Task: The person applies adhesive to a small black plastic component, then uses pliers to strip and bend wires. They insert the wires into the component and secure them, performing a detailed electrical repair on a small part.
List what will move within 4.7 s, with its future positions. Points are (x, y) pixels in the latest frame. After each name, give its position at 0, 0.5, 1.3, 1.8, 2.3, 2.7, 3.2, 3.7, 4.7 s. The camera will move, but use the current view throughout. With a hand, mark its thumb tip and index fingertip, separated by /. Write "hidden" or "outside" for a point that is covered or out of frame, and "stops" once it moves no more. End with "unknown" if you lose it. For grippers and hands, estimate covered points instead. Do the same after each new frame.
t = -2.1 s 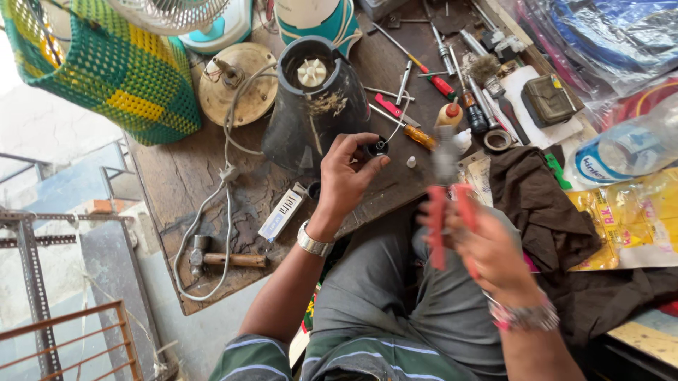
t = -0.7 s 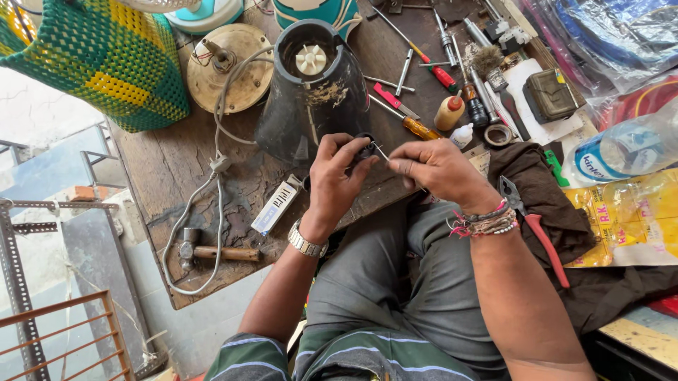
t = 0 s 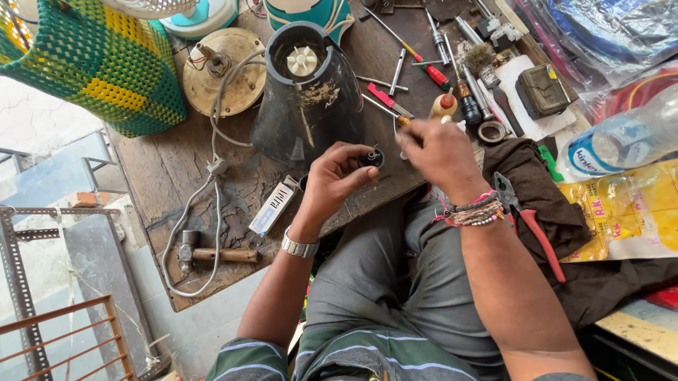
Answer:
small black plastic knob: (373, 159) (364, 161) (366, 161) (370, 163) (365, 149) (368, 151) (364, 149) (365, 148) (357, 157)
long thin pale wire: (373, 99) (368, 57) stops
left hand: (374, 172)/(373, 153) (352, 159)/(361, 155) (360, 168)/(366, 154) (371, 175)/(368, 155) (368, 163)/(362, 144) (376, 163)/(364, 144) (372, 161)/(352, 136) (368, 162)/(348, 144) (364, 168)/(339, 139)
right hand: (397, 136)/(401, 134) (388, 152)/(375, 146) (376, 160)/(375, 150) (379, 162)/(381, 154) (386, 155)/(376, 146) (397, 152)/(379, 147) (389, 149)/(384, 138) (373, 157)/(375, 145) (374, 158)/(379, 137)

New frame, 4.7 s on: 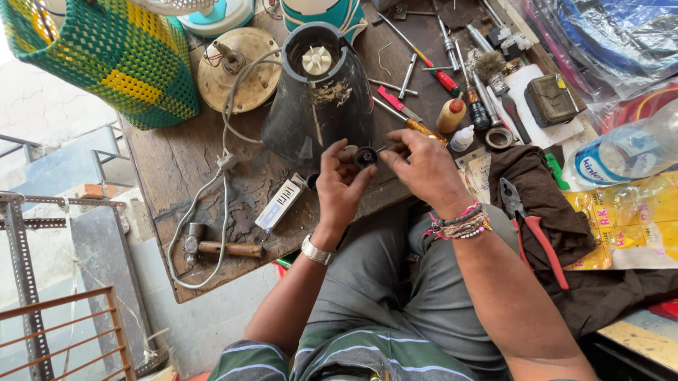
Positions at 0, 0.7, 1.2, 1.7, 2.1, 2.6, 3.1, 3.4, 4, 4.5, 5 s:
small black plastic knob: (366, 158) (367, 157) (364, 184) (363, 176) (369, 185) (375, 167) (356, 173) (357, 164) (351, 160) stops
left hand: (372, 169)/(349, 140) (371, 173)/(358, 151) (363, 189)/(358, 175) (358, 186)/(357, 165) (358, 185)/(370, 165) (360, 163)/(367, 144) (372, 29)/(358, 25) (383, 43)/(355, 42) stops
right hand: (383, 159)/(388, 139) (380, 171)/(376, 144) (389, 183)/(391, 165) (376, 172)/(367, 172) (377, 175)/(368, 170) (389, 159)/(376, 151) (365, 174)/(365, 173) (365, 164)/(368, 164) (357, 161)/(367, 165) (353, 160)/(362, 163) (349, 158)/(348, 172)

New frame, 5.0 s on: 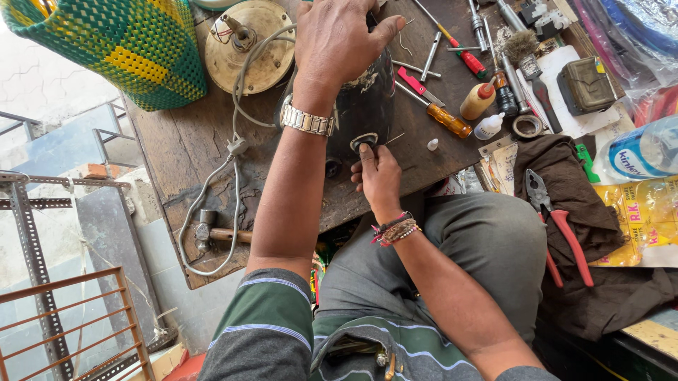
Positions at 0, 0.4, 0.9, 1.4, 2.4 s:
right hand: (362, 145)/(361, 159) (362, 147)/(362, 159) (360, 147)/(362, 161) (361, 143)/(362, 155) (361, 151)/(376, 151)

